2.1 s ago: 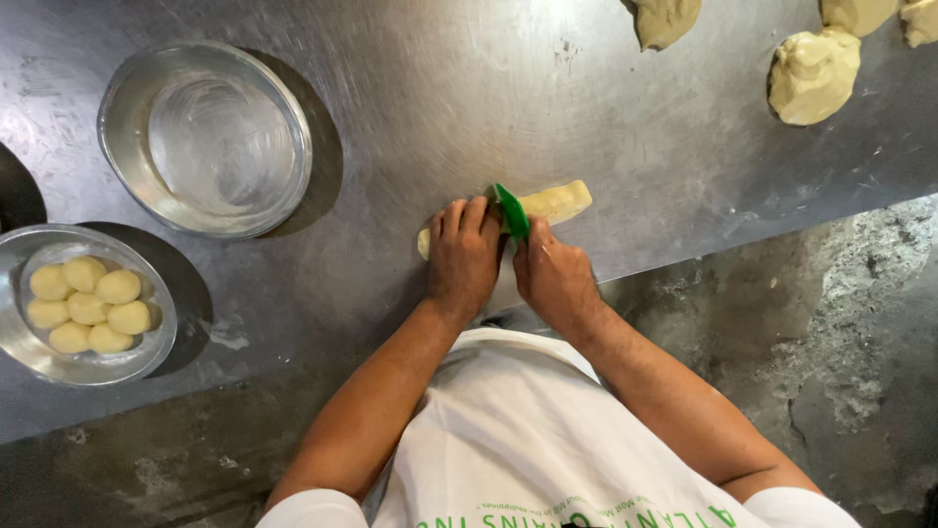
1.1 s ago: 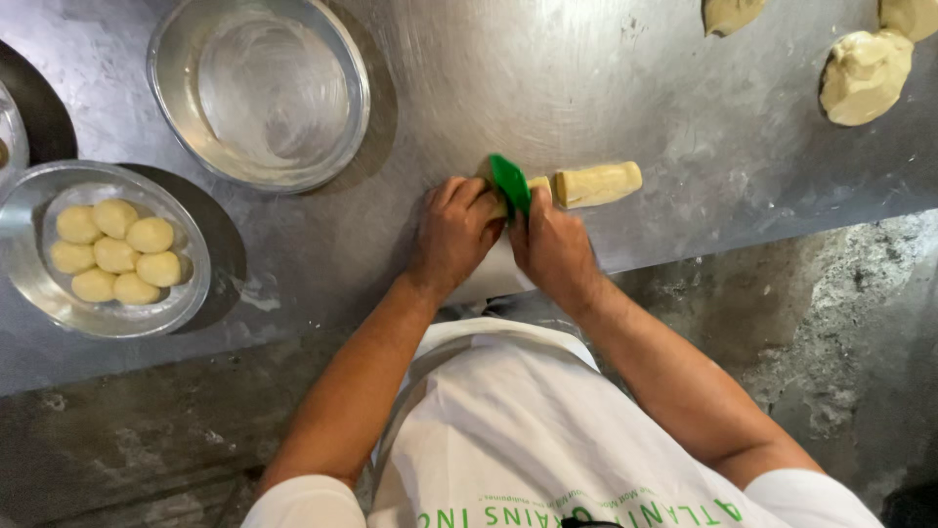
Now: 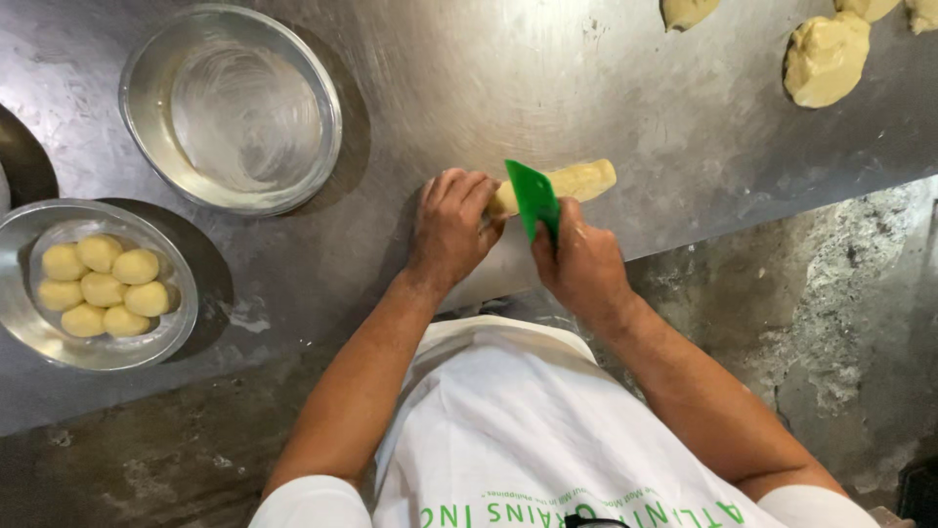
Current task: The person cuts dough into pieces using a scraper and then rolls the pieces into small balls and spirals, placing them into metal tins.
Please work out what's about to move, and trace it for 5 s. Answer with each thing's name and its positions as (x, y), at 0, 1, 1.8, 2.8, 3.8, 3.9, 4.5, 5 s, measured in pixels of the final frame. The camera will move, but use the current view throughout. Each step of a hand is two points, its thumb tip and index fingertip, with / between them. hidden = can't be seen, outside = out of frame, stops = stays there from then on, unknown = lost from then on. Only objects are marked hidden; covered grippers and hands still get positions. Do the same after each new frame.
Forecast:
green plastic dough scraper: (533, 198) (627, 201) (564, 188) (607, 172) outside stops
rolled dough log: (510, 197) (571, 204) (576, 192) hidden hidden hidden hidden hidden
small dough piece: hidden (442, 239) (442, 239) (442, 239) (363, 273) hidden hidden hidden
small dough piece: hidden hidden hidden (580, 197) (638, 217) (633, 218) hidden hidden
left hand: (503, 219)/(497, 186) (575, 221)/(578, 184) (546, 221)/(548, 199) (580, 207)/(587, 180) (385, 258)/(357, 245) (395, 227)/(361, 225) (364, 210)/(342, 193) (354, 174)/(332, 170)
right hand: (539, 230)/(557, 213) (612, 234)/(628, 207) (558, 221)/(577, 185) (603, 198)/(618, 177) (643, 213)/(643, 176) (637, 183)/(648, 154) (635, 163)/(641, 140) (618, 105)/(627, 83)

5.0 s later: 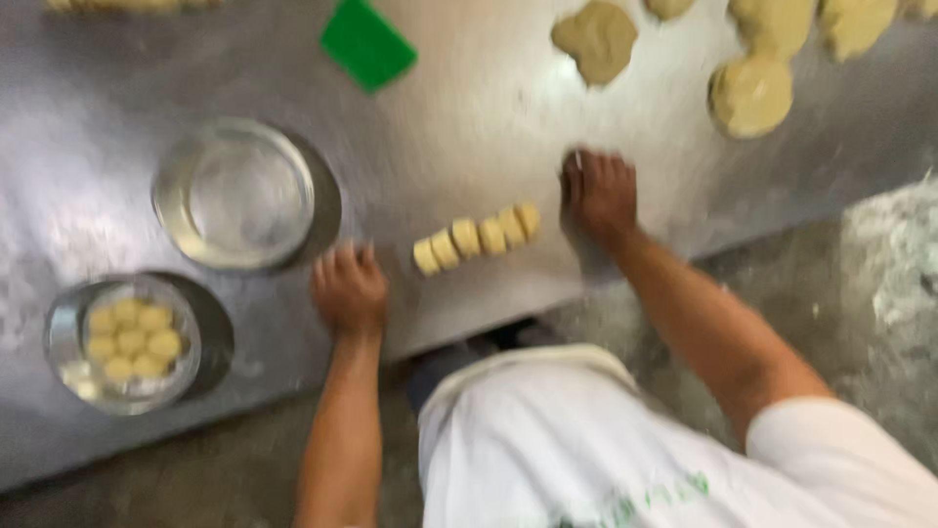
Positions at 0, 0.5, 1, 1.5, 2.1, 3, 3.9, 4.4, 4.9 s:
small dough piece: hidden hidden hidden hidden hidden hidden (339, 287) (274, 219) (258, 190)
small dough piece: hidden hidden hidden hidden hidden hidden (562, 241) (300, 236) (283, 209)
left hand: (373, 255)/(357, 254) (394, 305)/(391, 288) (394, 275)/(386, 269) (391, 239)/(379, 227) (407, 236)/(396, 216) (401, 270)/(398, 252) (357, 294)/(337, 273) (283, 230)/(260, 204) (250, 233)/(220, 209)
right hand: (580, 179)/(583, 162) (593, 243)/(591, 225) (648, 217)/(654, 208) (601, 189)/(604, 172) (605, 192)/(611, 179) (605, 220)/(617, 210) (551, 261)/(557, 232) (311, 252)/(284, 204) (374, 261)/(345, 212)

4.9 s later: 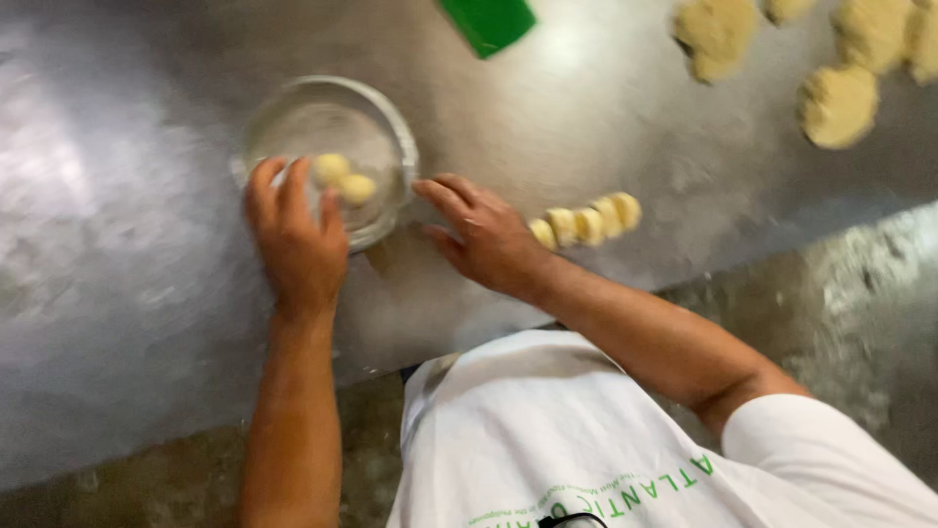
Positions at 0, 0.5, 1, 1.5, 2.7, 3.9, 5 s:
small dough piece: (541, 233) (517, 244) hidden hidden hidden hidden hidden
small dough piece: (624, 210) (670, 232) hidden hidden hidden (732, 251) hidden
left hand: (330, 196)/(304, 165) (515, 246)/(511, 229) (461, 271)/(440, 271) (440, 234)/(425, 223) (473, 225)/(455, 212) (480, 262)/(476, 237) (465, 231)/(462, 216)
right hand: (457, 241)/(440, 187) (669, 243)/(672, 221) (646, 246)/(656, 219) (687, 216)/(694, 204) (703, 197)/(711, 174) (707, 229)/(711, 218) (677, 212)/(694, 197)

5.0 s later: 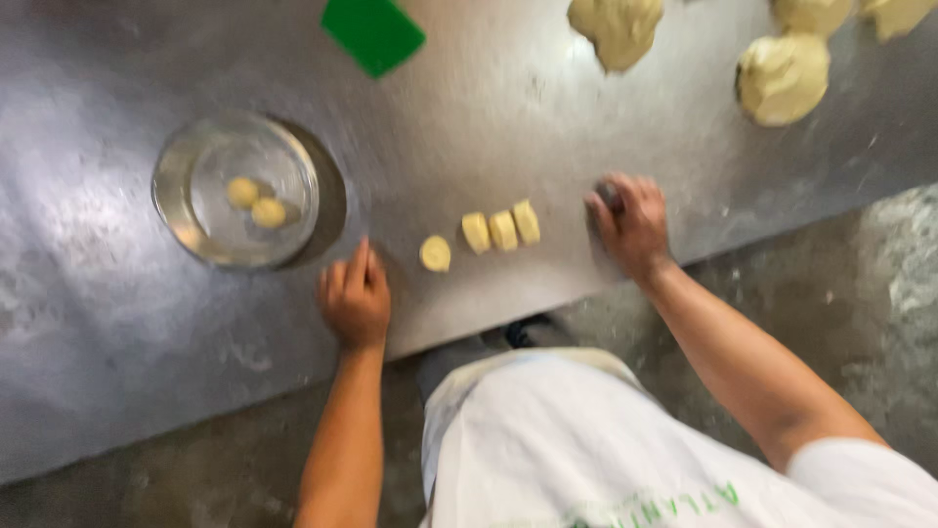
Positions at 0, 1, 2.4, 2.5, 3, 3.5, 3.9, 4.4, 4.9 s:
small dough piece: hidden (406, 311) (276, 238) stops
small dough piece: hidden (606, 259) (307, 202) stops
small dough piece: (434, 254) (434, 254) (441, 260) (446, 275) hidden hidden hidden hidden hidden
small dough piece: (526, 223) (526, 223) (532, 245) (543, 245) hidden hidden hidden hidden hidden
left hand: (376, 252)/(371, 238) (415, 312)/(401, 294) (460, 268)/(459, 256) (448, 281)/(445, 263) (461, 315)/(447, 299) (427, 261)/(416, 249) (431, 243)/(417, 231) (434, 299)/(421, 279) (437, 243)/(429, 241)
right hand: (592, 200)/(604, 182) (598, 271)/(598, 241) (537, 269)/(523, 223) (543, 259)/(537, 231) (617, 260)/(626, 228) (633, 203)/(635, 197) (627, 178)/(632, 159) (649, 231)/(656, 206) (696, 184)/(705, 175)

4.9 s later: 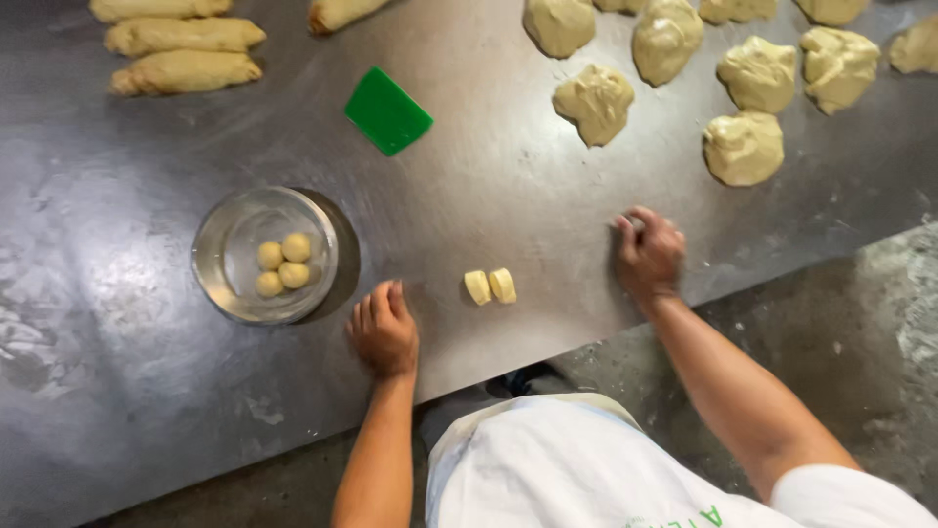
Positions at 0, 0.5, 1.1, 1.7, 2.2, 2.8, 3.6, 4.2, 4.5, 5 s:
small dough piece: hidden hidden hidden (655, 311) hidden hidden hidden hidden hidden (602, 269)
left hand: (399, 295)/(394, 295) (402, 273)/(384, 264) (412, 303)/(398, 299) (418, 351)/(414, 335) (397, 290)/(389, 290) (388, 295)/(381, 290) (390, 299)/(375, 286) (425, 303)/(418, 291) (425, 287)/(419, 274) (419, 313)/(401, 297)
right hand: (624, 239)/(632, 231) (596, 203)/(598, 193) (600, 244)/(606, 237) (628, 290)/(630, 278) (656, 227)/(666, 224) (659, 237)/(664, 226) (668, 246)/(677, 237) (620, 258)/(624, 244) (609, 243)/(616, 232) (602, 270)/(613, 234)

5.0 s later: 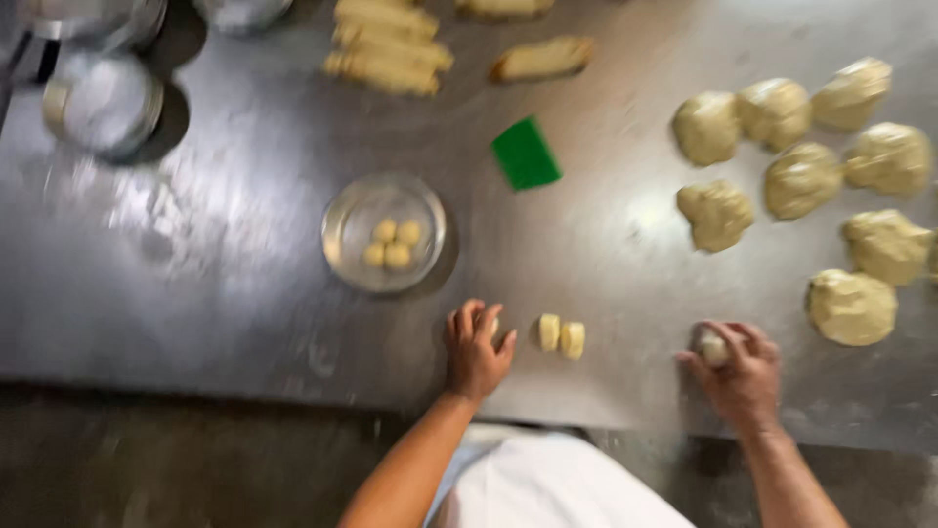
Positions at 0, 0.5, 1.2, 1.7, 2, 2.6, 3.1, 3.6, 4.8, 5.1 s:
small dough piece: (492, 326) (272, 250) (257, 237) (420, 448) stops
small dough piece: (712, 348) (351, 231) (286, 226) (481, 412) stops
small dough piece: (550, 331) (550, 331) (550, 331) (567, 345) (524, 328) hidden hidden hidden hidden hidden
small dough piece: (573, 339) (573, 339) (573, 339) (590, 352) (663, 344) hidden hidden hidden hidden hidden
left hand: (509, 332)/(500, 312) (373, 286)/(356, 256) (386, 294)/(386, 273) (563, 374)/(571, 331) (531, 339)/(531, 307) (570, 324)/(557, 302) (553, 309)/(546, 306) (533, 315)/(520, 301) (519, 330)/(514, 319) (528, 314)/(515, 300)
right hand: (689, 362)/(712, 331) (486, 273)/(473, 247) (423, 269)/(400, 255) (599, 377)/(591, 325) (655, 355)/(656, 321) (661, 319)/(677, 287) (634, 296)/(635, 289) (618, 304)/(615, 276) (672, 313)/(662, 300) (670, 300)/(671, 285)

